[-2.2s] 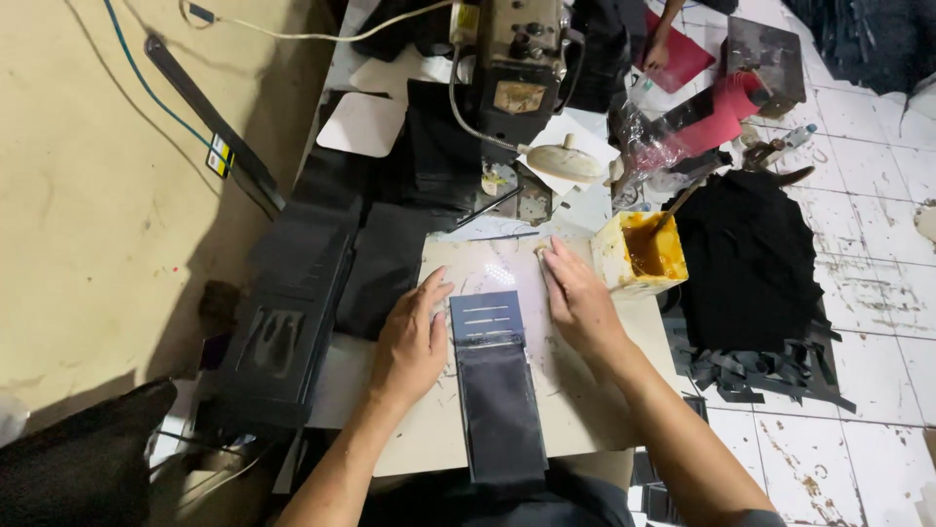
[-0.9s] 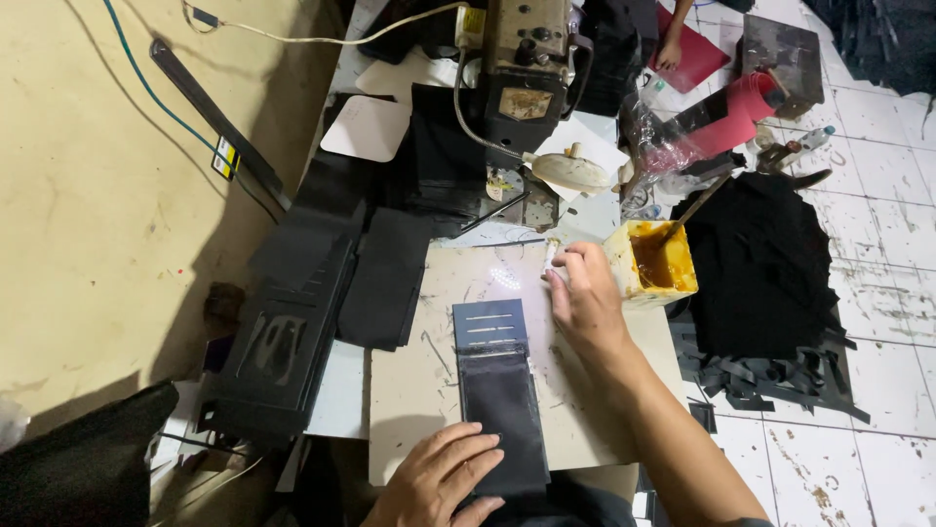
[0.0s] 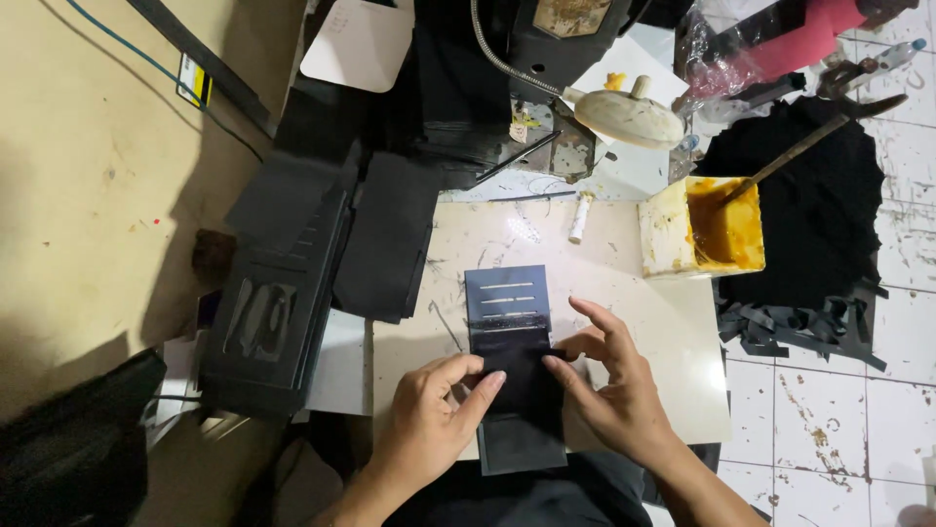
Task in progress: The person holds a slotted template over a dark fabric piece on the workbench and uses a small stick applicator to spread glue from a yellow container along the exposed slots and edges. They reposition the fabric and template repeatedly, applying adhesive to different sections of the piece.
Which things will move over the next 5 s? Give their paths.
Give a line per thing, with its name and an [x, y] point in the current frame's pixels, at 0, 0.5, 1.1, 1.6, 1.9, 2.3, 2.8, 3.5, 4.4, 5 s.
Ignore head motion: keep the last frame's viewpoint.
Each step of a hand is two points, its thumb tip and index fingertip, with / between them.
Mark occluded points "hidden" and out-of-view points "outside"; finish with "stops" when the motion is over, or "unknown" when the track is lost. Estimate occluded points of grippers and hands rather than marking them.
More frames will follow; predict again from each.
left hand: [499, 380]/[484, 378] [485, 356]/[470, 367] [482, 360]/[467, 374] [472, 358]/[463, 345] [503, 387]/[484, 341] [487, 373]/[482, 332] [492, 368]/[486, 328] [459, 339]/[478, 324] [486, 488]/[485, 497] [499, 359]/[494, 322]
right hand: [553, 368]/[573, 299] [538, 348]/[559, 283] [536, 337]/[578, 270] [540, 337]/[579, 271] [542, 336]/[579, 271] [496, 325]/[534, 249] [547, 314]/[579, 249] [470, 408]/[472, 320] [452, 371]/[468, 280] [620, 338]/[569, 248]

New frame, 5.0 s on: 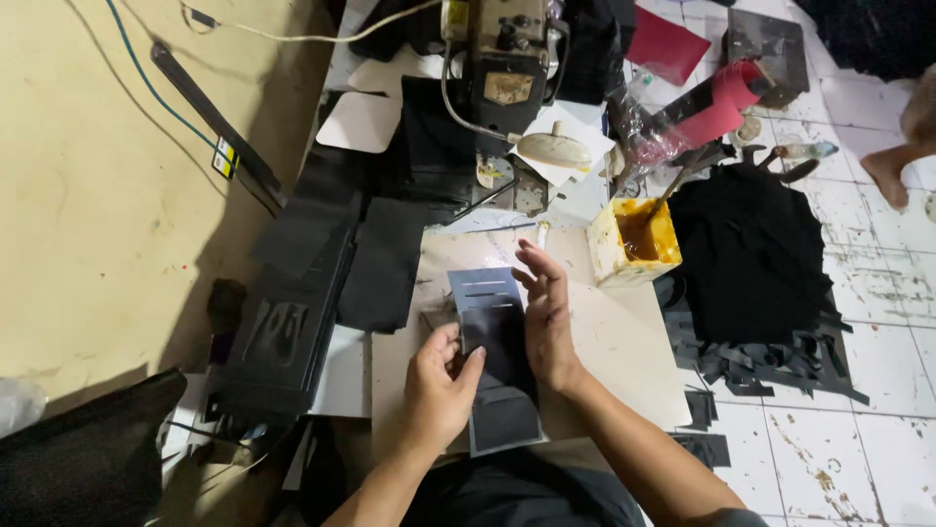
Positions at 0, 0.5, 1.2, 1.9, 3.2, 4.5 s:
slotted dark blue panel with black lining: [494, 356] [475, 374] [469, 366] stops
small white glue applicator stick: [541, 234] [546, 235] [665, 235] [663, 242] [506, 331] [506, 340]
left hand: [479, 358]/[474, 328] [449, 366]/[466, 333] [477, 355]/[468, 320] [475, 353]/[466, 327] [478, 345]/[473, 321] [480, 345]/[476, 323]
right hand: [564, 306]/[524, 251] [541, 256]/[544, 246] [674, 241]/[669, 220] [674, 232]/[668, 228] [512, 326]/[507, 316] [513, 339]/[503, 328]

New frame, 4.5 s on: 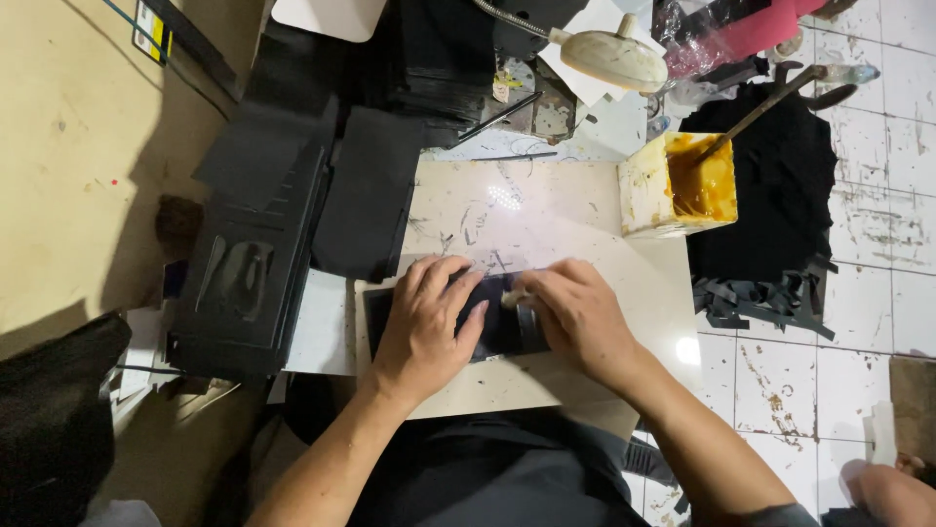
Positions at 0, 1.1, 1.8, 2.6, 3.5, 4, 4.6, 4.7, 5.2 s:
slotted dark blue panel with black lining: [469, 321] [471, 317] [510, 305] [508, 312] [501, 305] [505, 312] [501, 307] [503, 308] [510, 319]
small white glue applicator stick: [519, 297] [563, 336] [688, 176] [549, 265] [596, 313] [481, 276] [541, 283] [583, 223] [574, 174]
left hand: [489, 301]/[485, 275] [486, 301]/[480, 272] [487, 300]/[463, 237] [454, 248]/[452, 195] [447, 244]/[440, 189] [460, 246]/[452, 189] [454, 243]/[450, 188] [456, 243]/[452, 187] [459, 247]/[459, 193]
right hand: [526, 296]/[517, 283] [572, 333]/[561, 323] [695, 170]/[692, 160] [553, 261]/[547, 248] [615, 326]/[616, 302] [485, 273]/[472, 261] [557, 293]/[542, 283] [601, 244]/[593, 236] [574, 210]/[554, 186]

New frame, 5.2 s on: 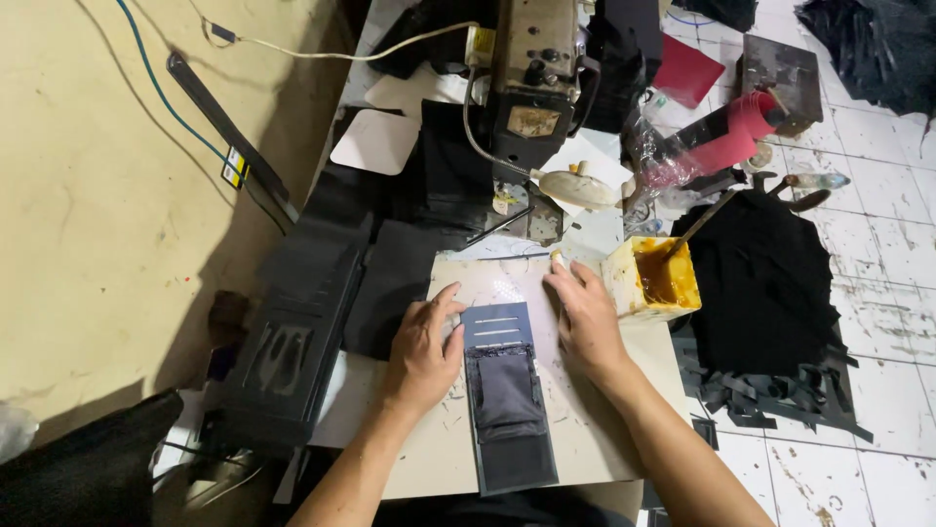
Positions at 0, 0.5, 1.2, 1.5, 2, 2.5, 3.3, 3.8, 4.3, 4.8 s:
slotted dark blue panel with black lining: [506, 391] [501, 358] stops
black rectangular fabric piece: [390, 287] [390, 287] [399, 292] [397, 284] [461, 238] [514, 458] [513, 429] [512, 430] [508, 425] [511, 422]
left hand: [462, 328]/[460, 283] [460, 331]/[460, 291] [400, 308]/[395, 301] [414, 319]/[414, 304] [428, 320]/[403, 286] [499, 408]/[509, 416] [487, 395]/[473, 405] [486, 393]/[469, 408] [483, 394]/[468, 409] [500, 423]/[484, 377]
right hand: [562, 295]/[543, 276] [560, 286]/[560, 270] [532, 324]/[524, 306] [433, 328]/[401, 276] [472, 259]/[463, 231] [550, 494]/[526, 446] [538, 379]/[561, 316] [534, 383]/[551, 322] [527, 369]/[556, 307] [530, 370]/[555, 307]

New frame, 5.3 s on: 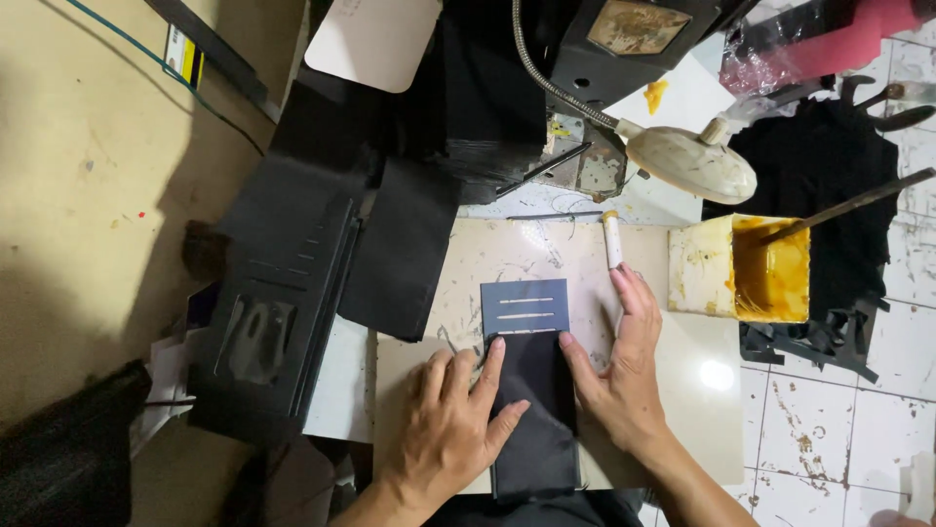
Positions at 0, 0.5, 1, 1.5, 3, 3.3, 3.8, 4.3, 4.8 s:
slotted dark blue panel with black lining: [526, 324] [526, 324] [526, 335] [524, 341] [557, 367] [558, 378] [515, 394] [496, 360] [493, 364]
small white glue applicator stick: [613, 240] [613, 240] [613, 240] [613, 240] [613, 240] [613, 240] [620, 222] [618, 236] [799, 277]
black rectangular fabric piece: [532, 413] [534, 418] [535, 409] [529, 399] [553, 438] [553, 448] [469, 431] [455, 373] [456, 378]
left hand: [521, 403]/[498, 343] [509, 389]/[500, 343] [471, 342]/[497, 334] outside/[602, 444] [534, 390]/[530, 342] [536, 405]/[537, 360] [523, 391]/[536, 336] [534, 362]/[545, 308] [522, 414]/[520, 333]
right hand: [566, 339]/[614, 271] [570, 321]/[620, 255] [486, 373]/[501, 302] [550, 310]/[560, 241] [596, 383]/[638, 304] [595, 386]/[633, 309] [593, 244]/[619, 223] [579, 255]/[604, 240] [821, 288]/[788, 252]

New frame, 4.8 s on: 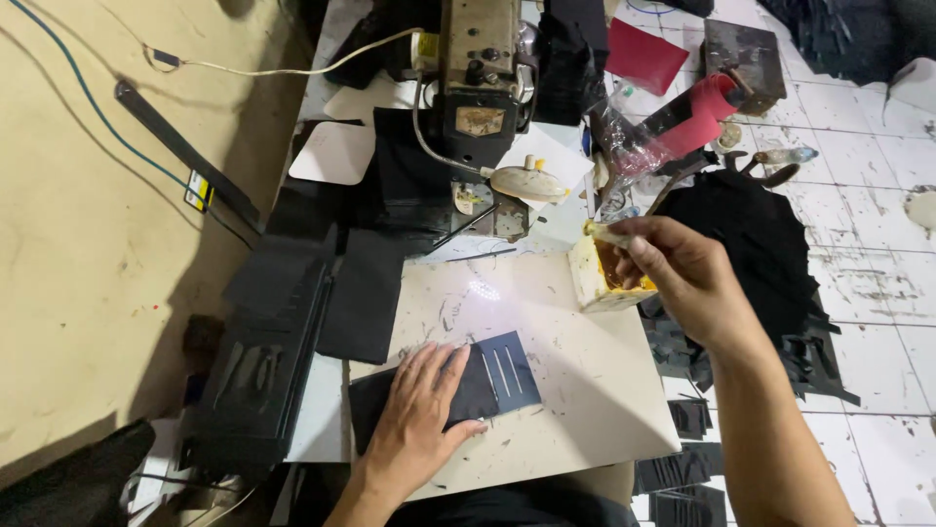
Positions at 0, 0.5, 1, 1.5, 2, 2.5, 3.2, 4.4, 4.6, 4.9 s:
small white glue applicator stick: [611, 237] [615, 253] [620, 259] [592, 356] [501, 320] [504, 345] [509, 354] [517, 381] [513, 361] [511, 389]
left hand: [483, 425]/[465, 347] [476, 397]/[460, 344] [464, 384]/[460, 345] [468, 379]/[465, 342] stops
right hand: [633, 244]/[612, 230] [620, 246]/[619, 230] [630, 247]/[626, 235] [611, 354]/[598, 338] [514, 324]/[502, 306] [515, 347]/[507, 331] [521, 358]/[509, 344] [523, 378]/[520, 366] [520, 361]/[512, 350] [518, 402]/[510, 376]

